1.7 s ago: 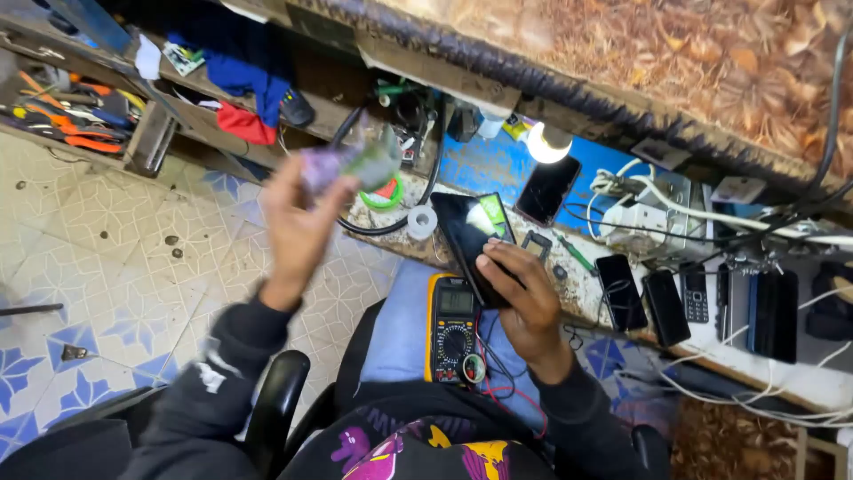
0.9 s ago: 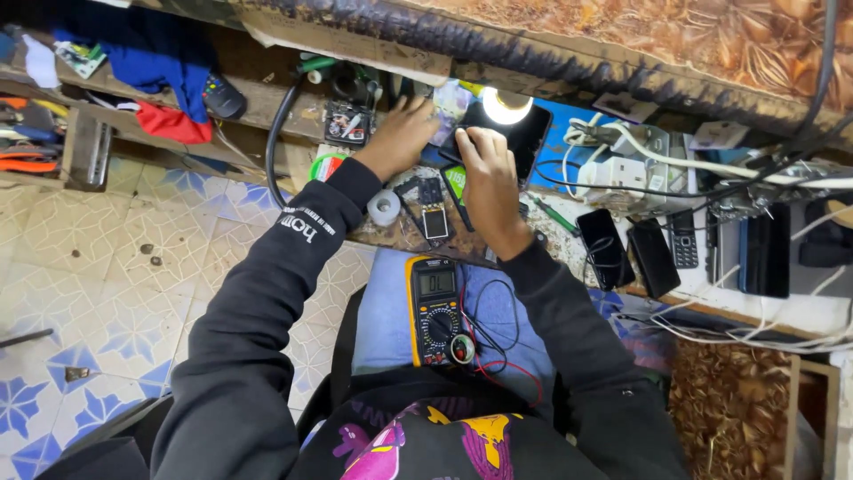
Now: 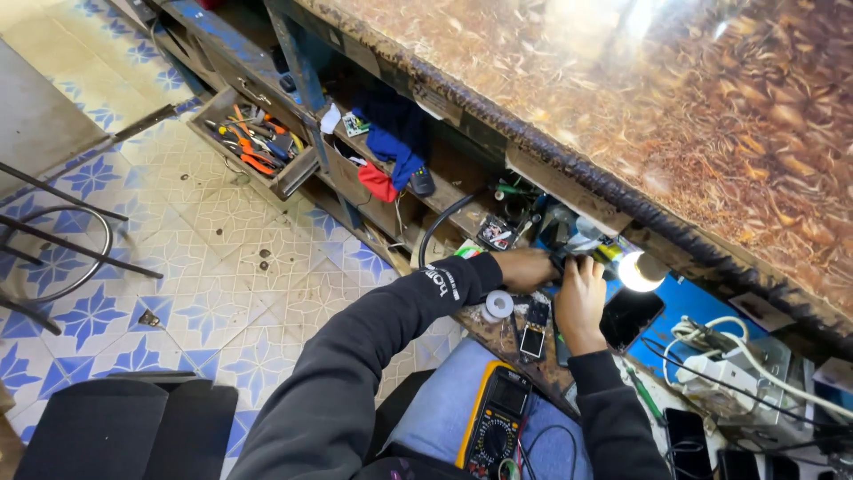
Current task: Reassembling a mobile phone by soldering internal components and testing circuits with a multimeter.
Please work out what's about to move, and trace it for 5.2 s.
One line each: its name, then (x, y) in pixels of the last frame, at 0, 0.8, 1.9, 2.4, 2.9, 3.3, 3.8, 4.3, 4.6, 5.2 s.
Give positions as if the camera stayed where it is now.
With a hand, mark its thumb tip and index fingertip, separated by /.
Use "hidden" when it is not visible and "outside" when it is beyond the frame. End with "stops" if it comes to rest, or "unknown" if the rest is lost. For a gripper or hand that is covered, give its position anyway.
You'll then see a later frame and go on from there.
phone circuit board with small screen: (533, 335) (533, 335) (535, 336) (539, 327) (535, 337) (533, 331) (529, 323) (540, 318) (543, 314) (540, 310)
left hand: (549, 286)/(541, 286) (495, 345)/(502, 339) (534, 333)/(537, 324) (529, 328)/(537, 329) (541, 316)/(535, 343) (538, 321)/(539, 325) (535, 326)/(526, 315) (532, 322)/(538, 304) (532, 323)/(531, 305) (540, 340)/(536, 320)
right hand: (569, 287)/(571, 257) (553, 285)/(569, 258) (540, 343)/(554, 328) (538, 343)/(548, 322) (540, 346)/(543, 320) (541, 349)/(542, 325) (540, 352)/(537, 332) (549, 355)/(544, 338) (555, 357)/(550, 341) (564, 357)/(560, 344)

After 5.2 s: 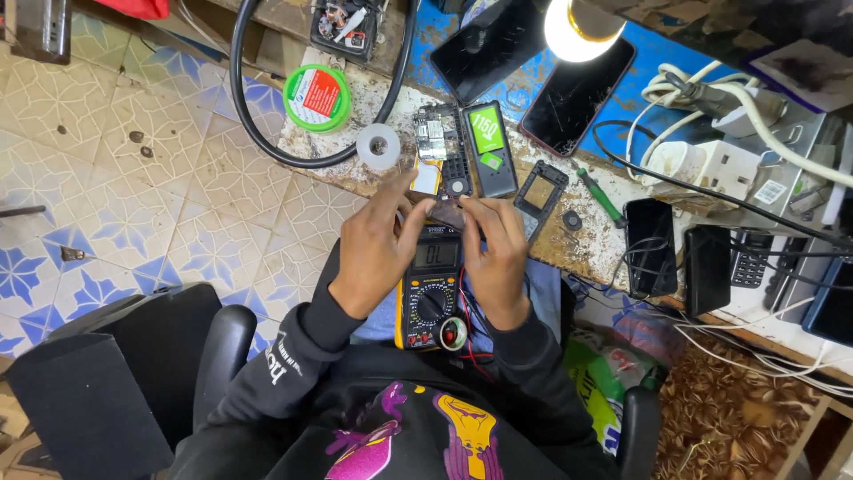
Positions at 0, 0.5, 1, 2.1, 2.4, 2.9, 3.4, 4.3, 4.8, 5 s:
white solder wire spool: (377, 147) (377, 147) (377, 147) (377, 147) (377, 147) (377, 147) (377, 147) (377, 147) (382, 149) (370, 171)
left hand: (427, 204)/(416, 174) (417, 213)/(423, 199) (406, 193)/(418, 185) (415, 195)/(423, 203) (419, 201)/(420, 208) (422, 202)/(427, 200) (423, 197)/(424, 203) (420, 198)/(423, 191) (369, 170)/(388, 135) (375, 194)/(366, 149)
right hand: (469, 211)/(458, 198) (458, 212)/(456, 195) (461, 195)/(457, 187) (443, 189)/(449, 162) (430, 189)/(418, 185) (432, 194)/(427, 196) (438, 193)/(429, 195) (536, 255)/(521, 257) (504, 299)/(498, 294) (493, 302)/(486, 299)

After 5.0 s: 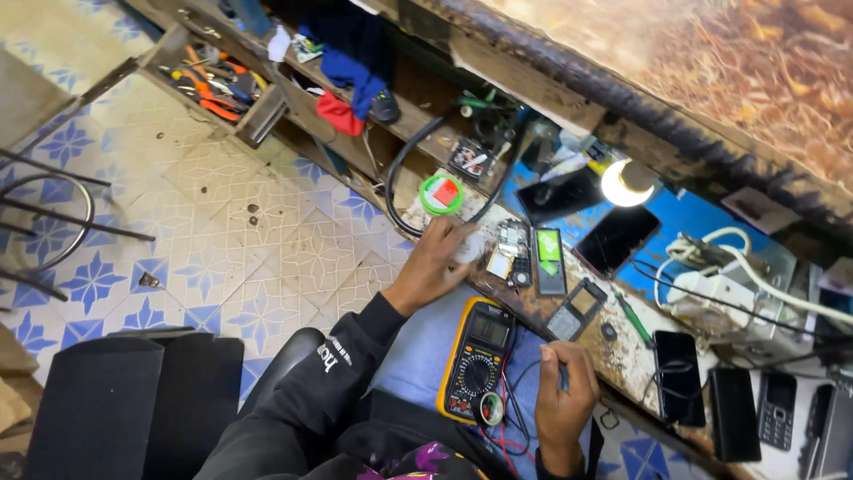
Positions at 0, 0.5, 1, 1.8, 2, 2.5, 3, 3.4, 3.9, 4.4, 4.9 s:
white solder wire spool: (469, 245) (444, 314) (455, 298) (452, 318) (455, 314) (470, 318) (459, 308) (466, 312) (444, 297) (424, 280) (443, 258)
left hand: (470, 260)/(477, 225) (469, 302)/(456, 305) (480, 311)/(462, 265) (489, 315)/(470, 311) (489, 316)/(474, 303) (502, 329)/(493, 330) (497, 327)/(480, 324) (506, 323)/(483, 324) (490, 308)/(474, 310) (469, 284)/(450, 286) (486, 256)/(466, 261)
right hand: (551, 351)/(543, 353) (469, 334)/(466, 316) (464, 334)/(471, 328) (454, 341)/(462, 305) (457, 340)/(452, 317) (521, 331)/(509, 324) (518, 337)/(521, 332) (538, 330)/(546, 327) unknown

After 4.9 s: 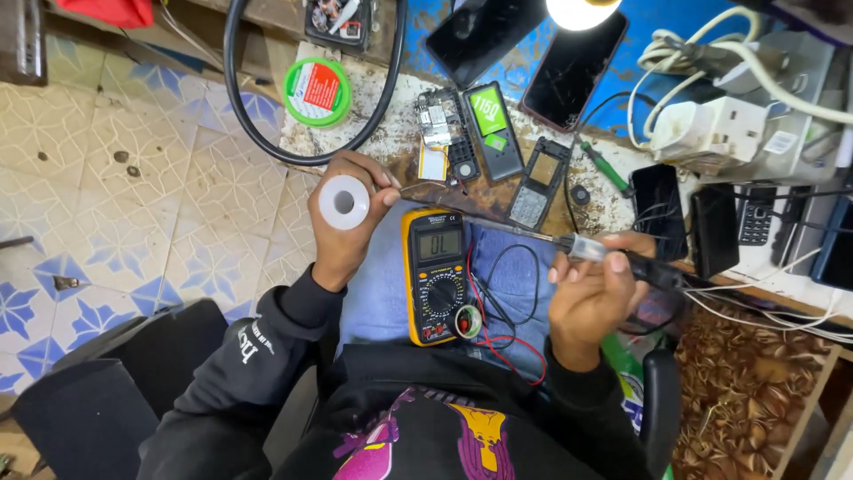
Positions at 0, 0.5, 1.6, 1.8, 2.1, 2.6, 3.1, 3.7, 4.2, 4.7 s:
soldering iron: (600, 253) (561, 206) stops
right hand: (619, 254)/(625, 260) (581, 205)/(568, 204) (572, 203)/(563, 200) (573, 207)/(573, 202) (572, 209)/(570, 203) (570, 210)/(568, 204) (567, 208)/(564, 200) stops

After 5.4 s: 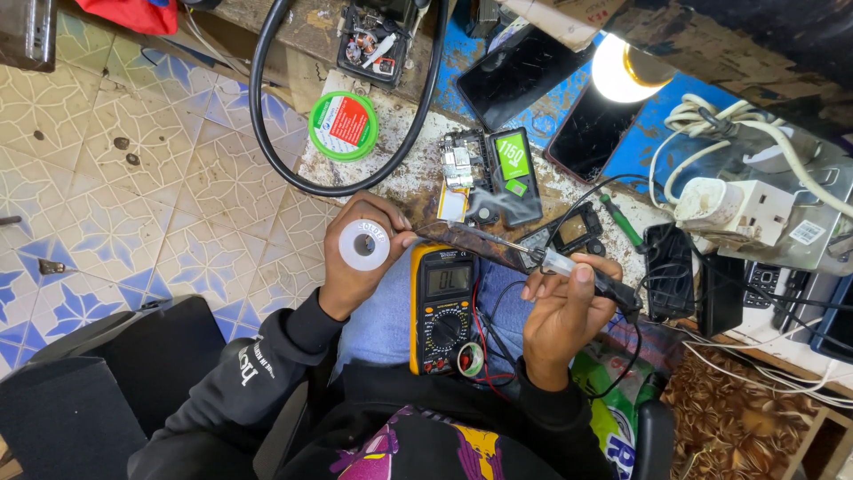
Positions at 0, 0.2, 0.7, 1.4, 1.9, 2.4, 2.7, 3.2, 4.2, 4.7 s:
white solder wire spool: (364, 245) (364, 245) (364, 252) (458, 290) stops
soldering iron: (572, 269) (571, 269) (601, 282) (636, 297) (628, 289) stops
left hand: (414, 229)/(391, 242) (414, 230)/(391, 240) (414, 233)/(394, 246) (502, 280)/(478, 283) stops
right hand: (585, 270)/(578, 260) (587, 271)/(579, 260) (620, 287)/(615, 278) (655, 294)/(649, 303) (652, 276)/(643, 287) (646, 284)/(638, 295) (650, 277)/(641, 290) (649, 274)/(635, 286) (649, 276)/(634, 288) (651, 277)/(641, 292)

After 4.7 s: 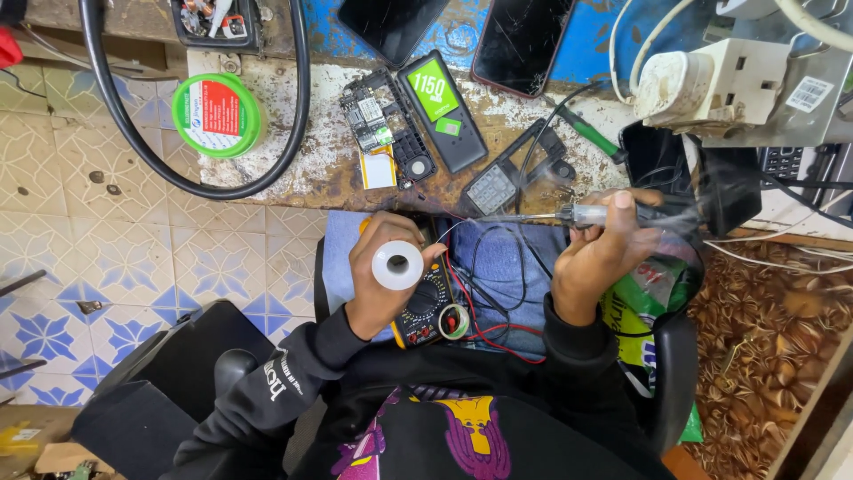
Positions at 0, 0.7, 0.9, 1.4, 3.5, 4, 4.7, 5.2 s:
white solder wire spool: (397, 265) (349, 283) (309, 269) (300, 260) (319, 180) (316, 185) (303, 192) (303, 192)
soldering iron: (601, 215) (592, 213) (549, 205) (518, 202) hidden hidden hidden hidden
left hand: (443, 242)/(418, 252) (395, 251)/(376, 268) (345, 230)/(335, 254) (326, 221)/(318, 245) (360, 184)/(291, 155) (370, 206)/(320, 185) (373, 238)/(362, 219) (371, 206)/(388, 195)
right hand: (626, 193)/(618, 211) (617, 201)/(609, 206) (574, 189)/(557, 190) (538, 196)/(523, 189) unknown

